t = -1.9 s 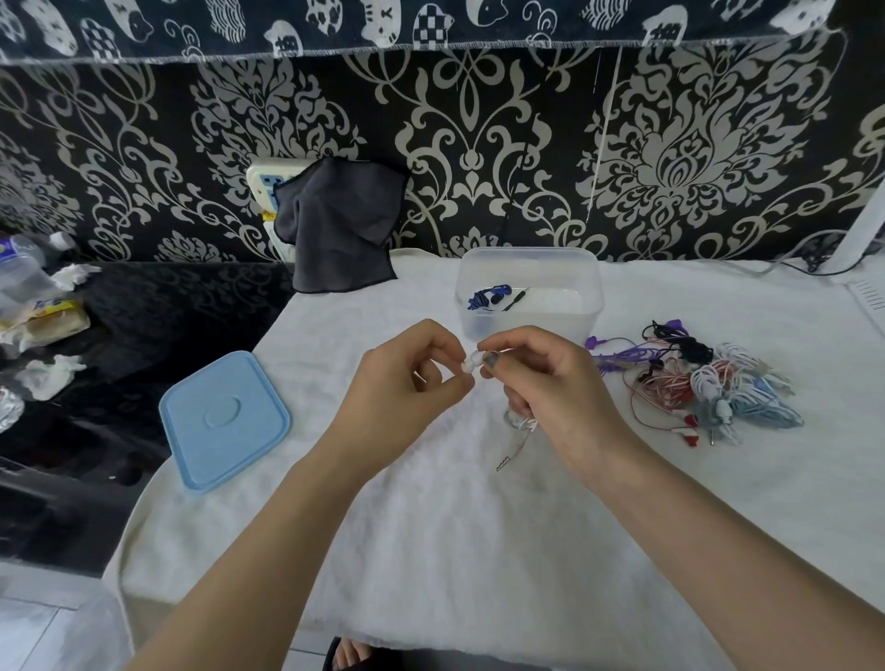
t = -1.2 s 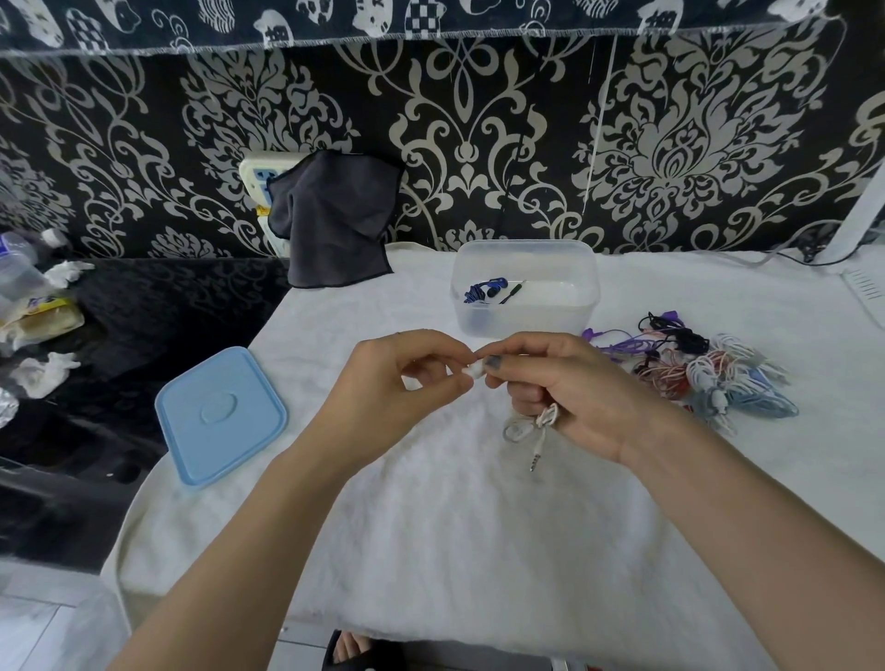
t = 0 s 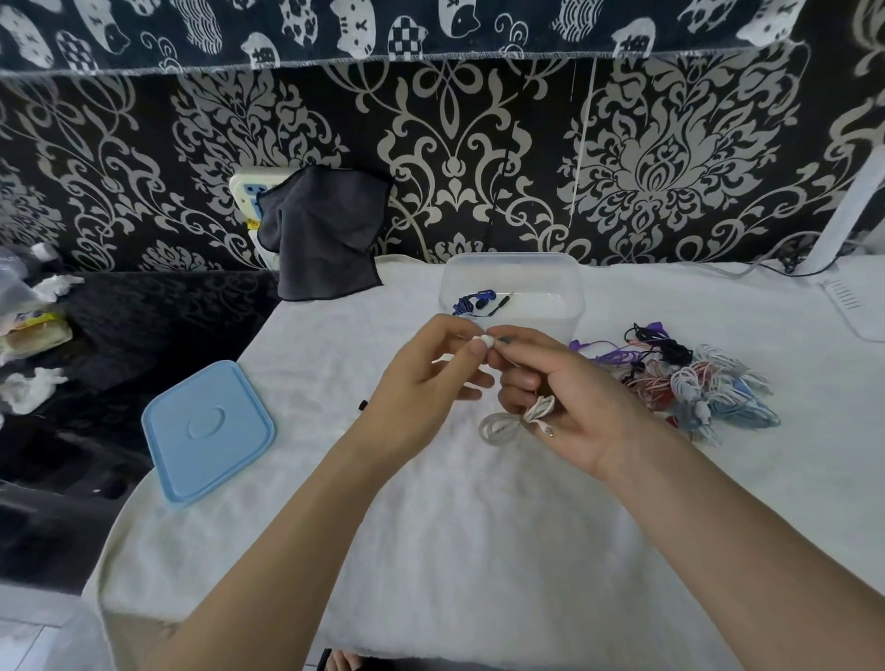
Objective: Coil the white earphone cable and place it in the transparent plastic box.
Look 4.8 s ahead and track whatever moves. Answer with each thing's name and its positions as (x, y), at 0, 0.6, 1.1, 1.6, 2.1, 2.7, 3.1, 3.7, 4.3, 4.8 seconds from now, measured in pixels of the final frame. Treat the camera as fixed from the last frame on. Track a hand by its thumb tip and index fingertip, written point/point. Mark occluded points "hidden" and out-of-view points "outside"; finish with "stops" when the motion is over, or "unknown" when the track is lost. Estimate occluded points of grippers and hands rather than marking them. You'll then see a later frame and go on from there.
white earphones: (523, 416) (520, 424) (515, 426) (507, 435) (504, 435) (519, 400) (462, 351) (486, 212) (469, 299) (481, 299)
left hand: (481, 340)/(484, 344) (470, 339)/(468, 355) (462, 339)/(467, 359) (456, 343)/(456, 365) (437, 333)/(454, 362) (498, 398)/(501, 401) (473, 357)/(461, 352) (444, 257)/(448, 253) (439, 296)/(445, 280) (535, 387)/(536, 365)
right hand: (495, 346)/(486, 335) (484, 349)/(479, 344) (482, 353)/(475, 348) (474, 357)/(468, 356) (467, 354)/(459, 355) (501, 335)/(499, 323) (493, 376)/(471, 361) (504, 236)/(500, 240) (486, 292)/(491, 295) (619, 341)/(614, 307)

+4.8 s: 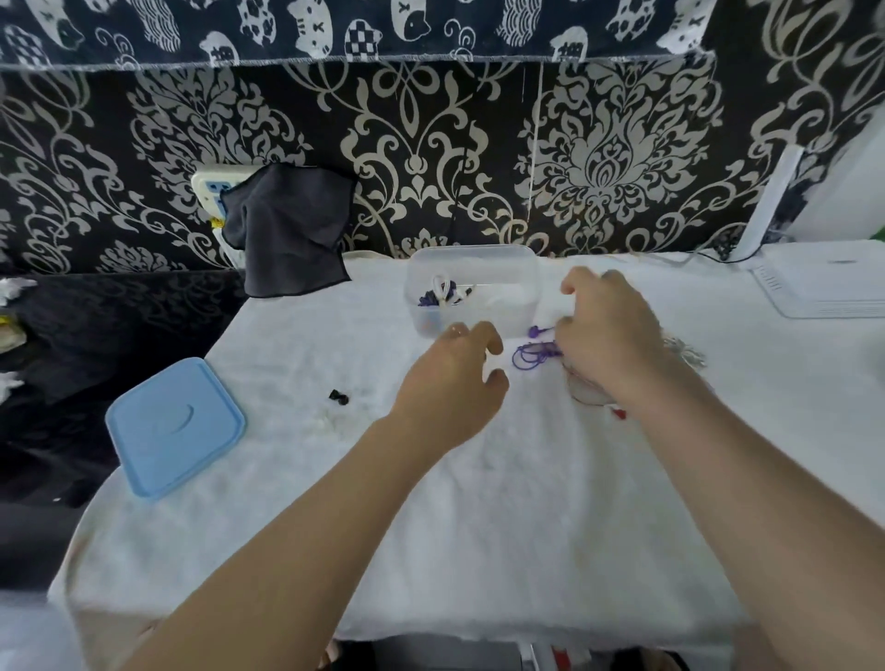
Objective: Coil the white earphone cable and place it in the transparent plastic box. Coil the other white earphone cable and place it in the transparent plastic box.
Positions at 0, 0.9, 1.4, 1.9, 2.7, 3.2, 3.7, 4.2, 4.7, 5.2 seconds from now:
white earphones: hidden hidden (494, 398) (505, 389) (507, 435) (493, 457) (474, 453) (454, 449) (433, 445) (434, 447)
left hand: (496, 367)/(496, 347) (475, 405)/(473, 385) (488, 370)/(491, 383) (469, 397)/(475, 410) (418, 367)/(412, 395) (339, 401)/(357, 399) (321, 441)/(332, 430) (330, 423)/(333, 423) (369, 409)/(363, 402) (375, 404)/(365, 398)
right hand: (570, 322)/(566, 292) (604, 369)/(600, 347) (495, 364)/(491, 350) (496, 367)/(477, 349) (434, 388)/(429, 387) (433, 390)/(427, 394) (421, 424)/(414, 432) (430, 410)/(425, 409) (391, 383)/(386, 384) (387, 390)/(385, 395)

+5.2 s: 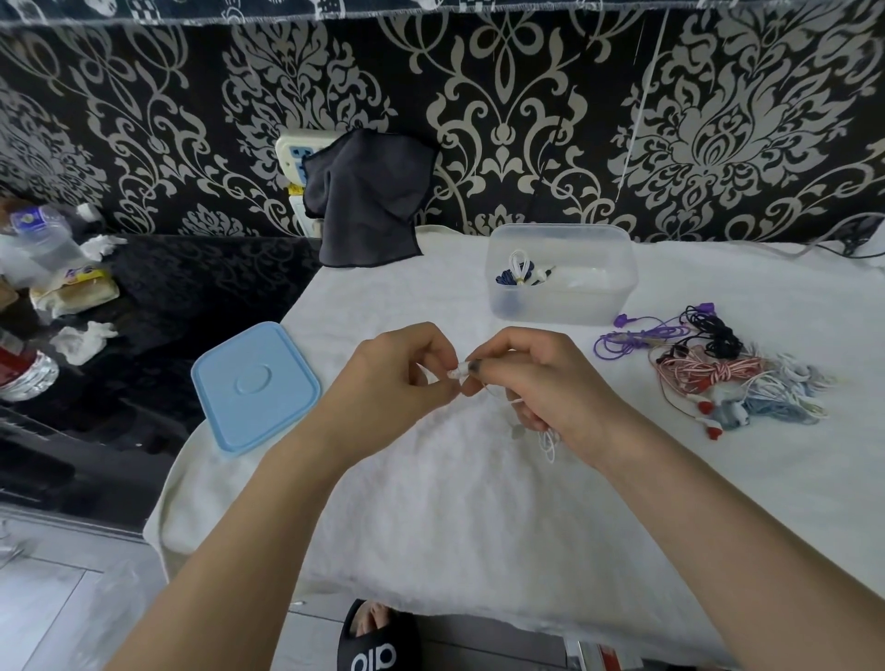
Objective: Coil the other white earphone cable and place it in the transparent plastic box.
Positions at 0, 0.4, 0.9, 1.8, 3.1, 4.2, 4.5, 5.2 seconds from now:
white earphones: (545, 433) (544, 427) (542, 425) (553, 433) (534, 432) (518, 409) (533, 381) (511, 443)
left hand: (461, 383)/(453, 375) (453, 377)/(459, 364) (456, 372)/(458, 362) (468, 388)/(462, 374) (481, 343)/(475, 336) (486, 400)/(496, 402) (466, 357)/(467, 377) (411, 334)/(416, 358)
right hand: (476, 369)/(472, 374) (486, 364)/(477, 366) (485, 363)/(477, 364) (486, 371)/(481, 375) (483, 350)/(479, 354) (494, 326)/(498, 321) (511, 337)/(487, 318) (453, 358)/(448, 355)

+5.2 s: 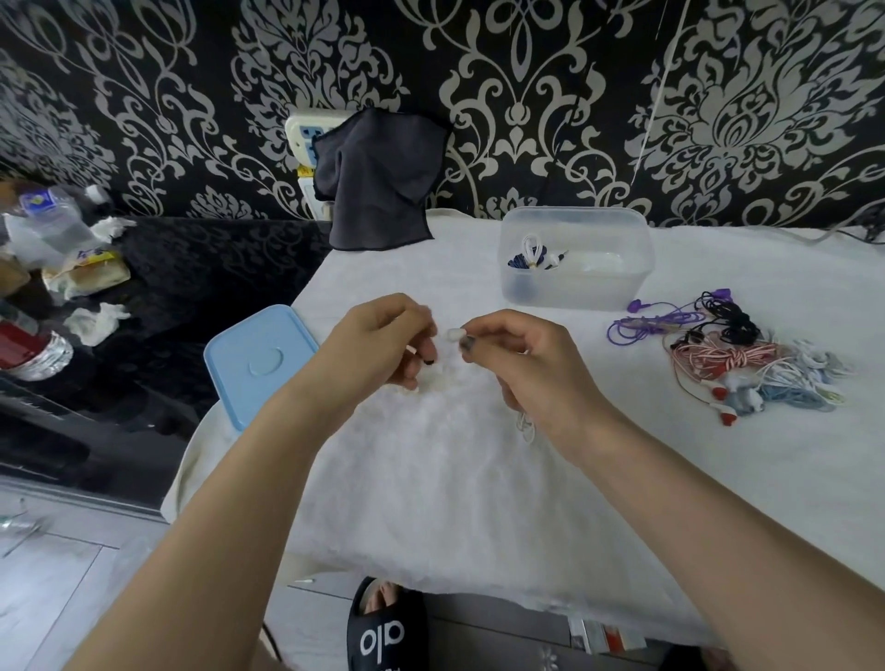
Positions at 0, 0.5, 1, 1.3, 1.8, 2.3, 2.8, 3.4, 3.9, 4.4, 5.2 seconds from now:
white earphones: (526, 425) (530, 425) (531, 421) (536, 420) (538, 427) (541, 424) (546, 416) (546, 409) (546, 405) (542, 395) (594, 234)
left hand: (425, 316)/(430, 340) (408, 391)/(408, 389) (432, 369)/(426, 369) (422, 382)/(414, 382) (455, 369)/(444, 360) (457, 362)/(451, 351) (463, 349)/(467, 347) (465, 348)/(472, 336) (472, 339)/(475, 337) (475, 313)/(486, 318) (506, 247)/(521, 246)
right hand: (468, 341)/(463, 337) (474, 350)/(461, 339) (474, 342)/(468, 334) (480, 340)/(473, 333) (470, 352)/(461, 345) (475, 352)/(473, 346) (491, 343)/(485, 337) (491, 341)/(481, 339) (489, 339)/(479, 336) (500, 323)/(504, 321) (558, 204)/(558, 200)

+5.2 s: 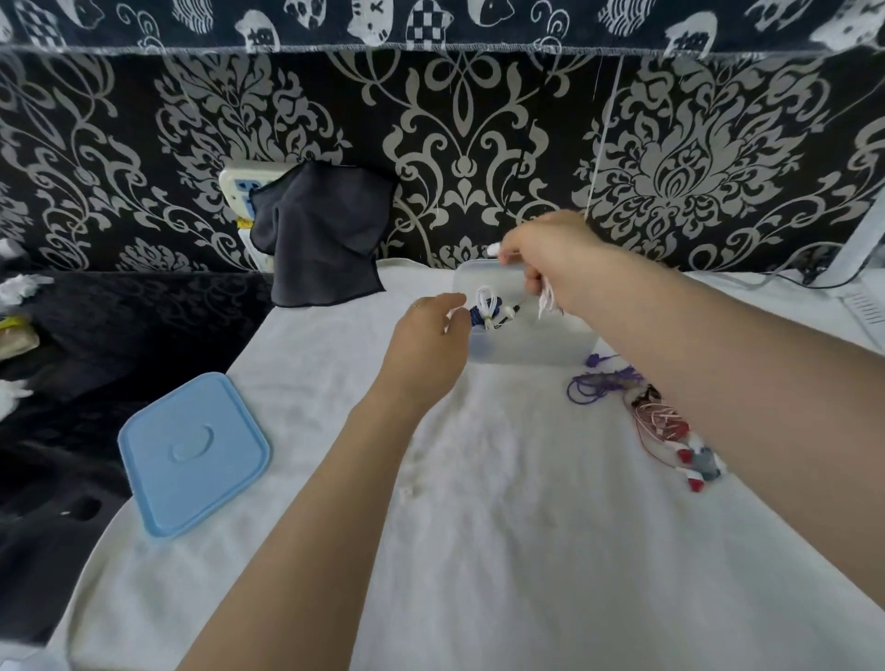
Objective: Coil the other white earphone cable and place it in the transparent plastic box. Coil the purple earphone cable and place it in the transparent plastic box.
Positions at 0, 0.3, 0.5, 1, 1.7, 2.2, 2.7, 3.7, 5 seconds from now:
white earphones: (546, 295) (515, 313) (517, 311) (500, 321) (503, 315) stops
purple earphones: (600, 383) (600, 383) (600, 383) (600, 383) (600, 383) (607, 390) (597, 409) (573, 409) (553, 521)
left hand: (457, 309)/(473, 306) (453, 316)/(455, 292) (457, 320)/(455, 293) (456, 328)/(456, 298) (467, 346)/(465, 307) (527, 427)/(524, 382) (511, 447)/(502, 405) (509, 445)/(485, 487) (391, 415)/(411, 431)
right hand: (509, 261)/(509, 255) (483, 280)/(477, 292) (484, 271)/(482, 272) (498, 285)/(494, 286) (497, 293)/(486, 305) (645, 392)/(627, 365) (612, 392)/(596, 392) (561, 379)/(554, 368) (462, 435)/(468, 440)

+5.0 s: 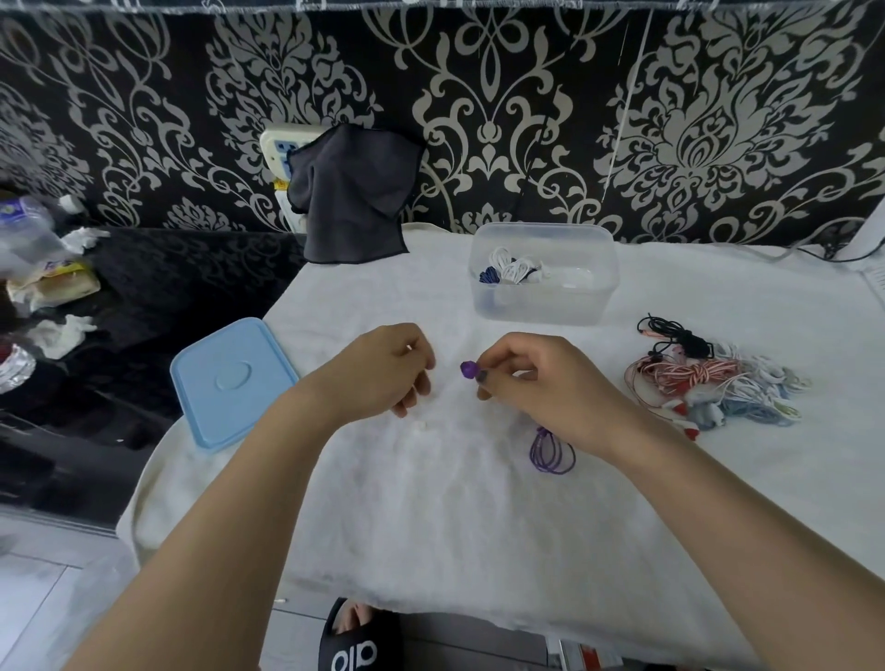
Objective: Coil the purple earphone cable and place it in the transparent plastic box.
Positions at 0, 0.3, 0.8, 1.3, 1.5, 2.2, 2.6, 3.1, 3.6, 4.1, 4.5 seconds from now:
purple earphones: (549, 445) (547, 454) (542, 457) (542, 454) (538, 443) (548, 429) (545, 426) (535, 423) (530, 426) (504, 452) (485, 449)
left hand: (409, 355)/(426, 370) (387, 394)/(405, 390) (412, 395)/(422, 392) (463, 376)/(447, 372) (476, 370)/(461, 364) (474, 363)/(470, 355) (479, 349)/(478, 344) (475, 348)/(477, 340) (469, 352)/(470, 346) (473, 357)/(467, 344) (469, 339)/(471, 332)
right hand: (472, 370)/(477, 375) (483, 383)/(480, 396) (495, 379)/(465, 380) (493, 367)/(466, 356) (497, 354)/(474, 346) (493, 345)/(485, 339) (490, 340)/(491, 342) (491, 341)/(488, 344) (485, 342)/(488, 343) (482, 353)/(474, 352) (486, 342)/(484, 343)

